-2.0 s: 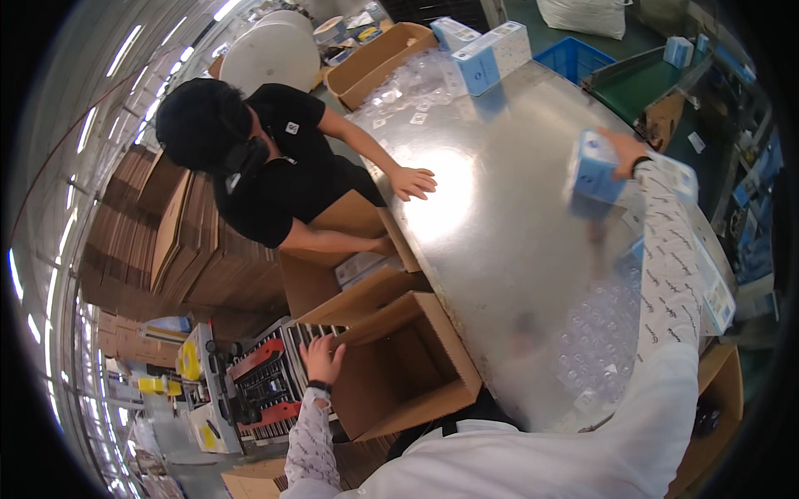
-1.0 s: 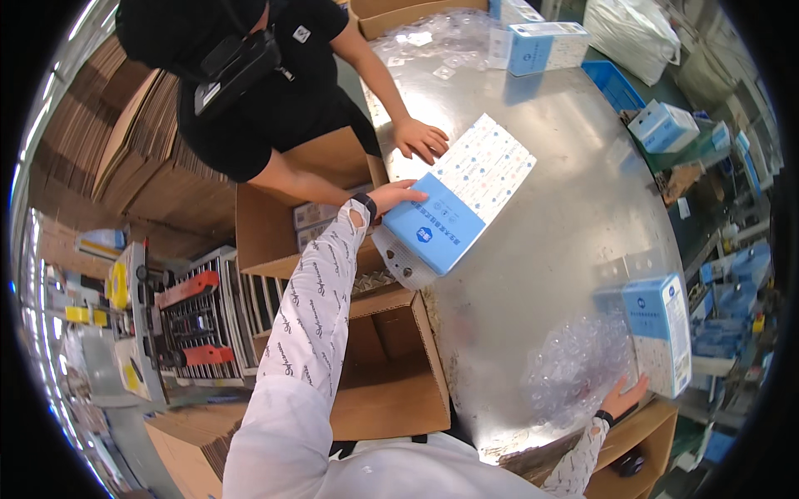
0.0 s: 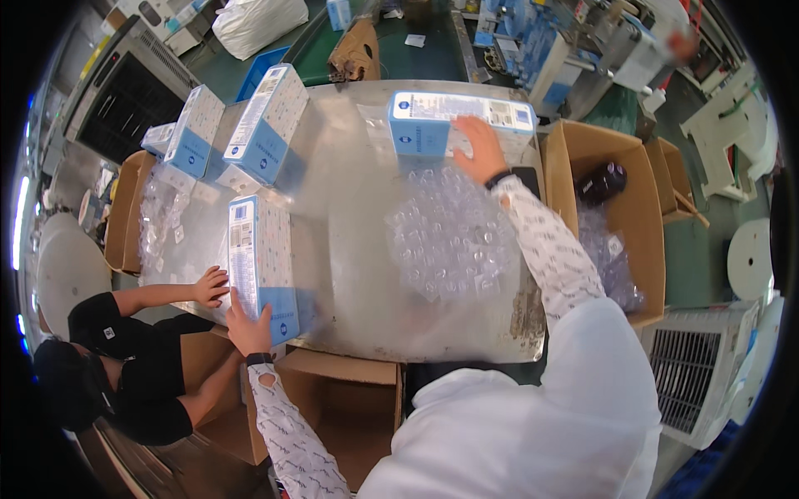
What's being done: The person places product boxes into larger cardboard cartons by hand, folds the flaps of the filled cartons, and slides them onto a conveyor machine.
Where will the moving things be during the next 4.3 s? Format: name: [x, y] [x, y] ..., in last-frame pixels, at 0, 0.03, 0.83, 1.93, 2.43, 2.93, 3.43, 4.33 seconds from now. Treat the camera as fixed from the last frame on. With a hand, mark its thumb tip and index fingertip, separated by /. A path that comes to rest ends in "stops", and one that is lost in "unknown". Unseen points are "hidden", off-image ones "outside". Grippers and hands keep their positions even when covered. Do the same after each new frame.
blue and white product box: [262, 266] [263, 267] [224, 302] [194, 305] [204, 308] [157, 348] stops
blue and white product box: [338, 12] [338, 12] [338, 12] [310, 138] [299, 284] [294, 270] [213, 264] [384, 413]
blue and white product box: hidden hidden outside outside outside [272, 127] [297, 234] [268, 480]
left hand: [266, 310]/[232, 290] [266, 310]/[232, 291] [267, 289]/[229, 282] [257, 303]/[211, 293] [277, 284]/[246, 273] [327, 270]/[282, 255] [246, 269]/[180, 246] [393, 364]/[380, 354]
right hand: [455, 160]/[452, 130] [458, 174]/[456, 146] [462, 240]/[477, 202] [324, 156]/[321, 117] [353, 331]/[325, 285] [270, 171]/[262, 144] [353, 237]/[310, 251] [339, 416]/[299, 427]

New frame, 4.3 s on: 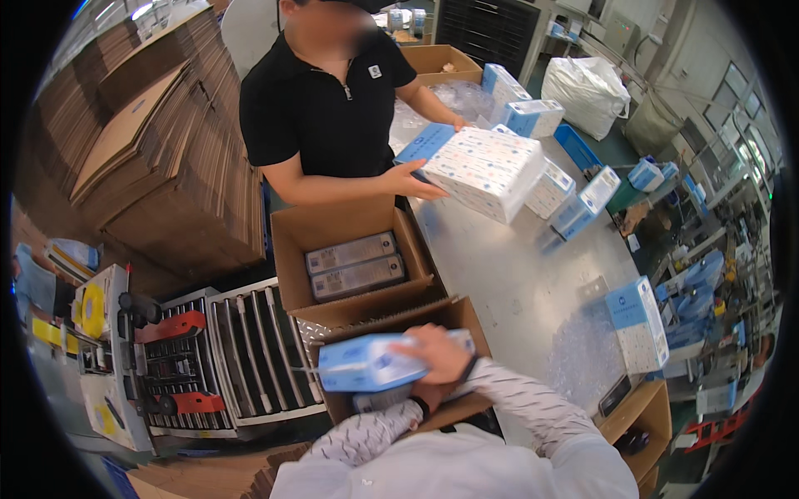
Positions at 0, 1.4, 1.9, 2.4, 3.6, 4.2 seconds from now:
blue and white product box: [381, 399] hidden hidden [413, 420] hidden hidden
blue and white product box: [387, 359] hidden hidden [421, 442] hidden hidden
blue and white product box: [586, 202] [520, 282] [517, 269] [396, 299] [417, 378] [417, 378]
blue and white product box: [645, 176] [586, 172] [579, 203] [597, 268] [391, 355] [397, 344]
blue and white product box: hidden [648, 164] [648, 164] [648, 164] [648, 164] [541, 225]
left hand: [447, 386]/[449, 370] [544, 279]/[546, 237] [559, 276]/[573, 228] [371, 417]/[369, 325] [378, 389]/[362, 375] [485, 279]/[483, 255]
right hand: [416, 373]/[391, 344] [583, 191]/[592, 178] [572, 233]/[594, 218] [621, 296]/[605, 284] [387, 368]/[387, 357] [514, 223]/[503, 194]

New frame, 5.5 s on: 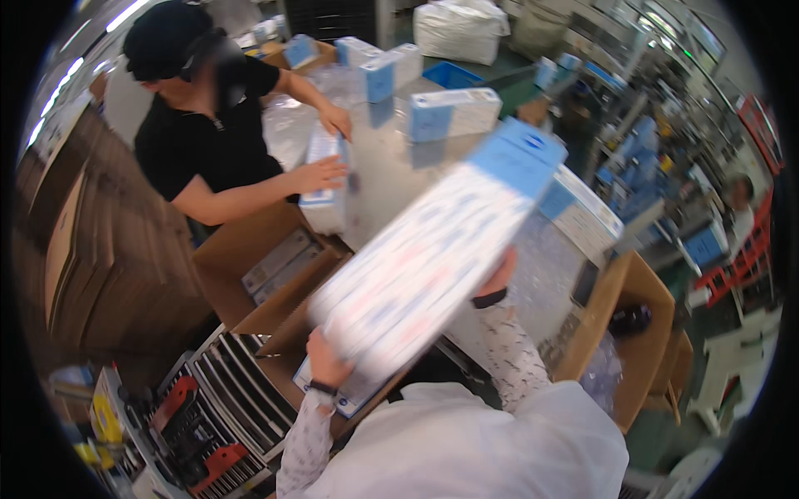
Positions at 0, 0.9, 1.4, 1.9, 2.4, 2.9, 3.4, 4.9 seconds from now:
open brown cardboard carton: [327, 368] [327, 368] [327, 368] [327, 368] [327, 368] [349, 346] [349, 339] [195, 407]
blue and white product box: [437, 249] [380, 362] [380, 362] [380, 362] [380, 362] [380, 362] [380, 362] hidden
small clear plastic piece: hidden [537, 295] [519, 327] [327, 363] [314, 374] hidden hidden hidden
left hand: [355, 356]/[338, 321] [369, 357]/[348, 319] [374, 336]/[355, 309] [351, 363]/[342, 352] [374, 371]/[350, 357] [334, 405]/[323, 387] [324, 418]/[286, 395] [205, 383]/[190, 391]
right hand: [507, 245]/[479, 222] [538, 305]/[538, 294] [521, 321]/[525, 322] [328, 348]/[327, 352] [303, 371]/[317, 374] [429, 287]/[432, 287] [435, 326]/[408, 298] [206, 367]/[211, 364]

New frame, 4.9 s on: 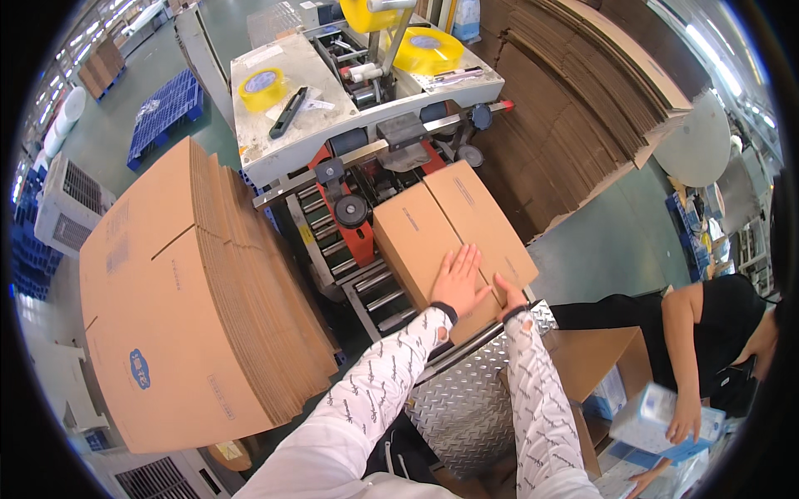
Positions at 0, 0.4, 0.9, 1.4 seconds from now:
open brown cardboard carton: [452, 247] [410, 206] [423, 242] [423, 242]
left hand: [490, 286]/[478, 251] [432, 226]/[432, 201] [250, 416]/[234, 374] unknown
right hand: [497, 273]/[493, 272] [430, 388]/[436, 375] [461, 461]/[461, 459] [515, 464]/[522, 449]

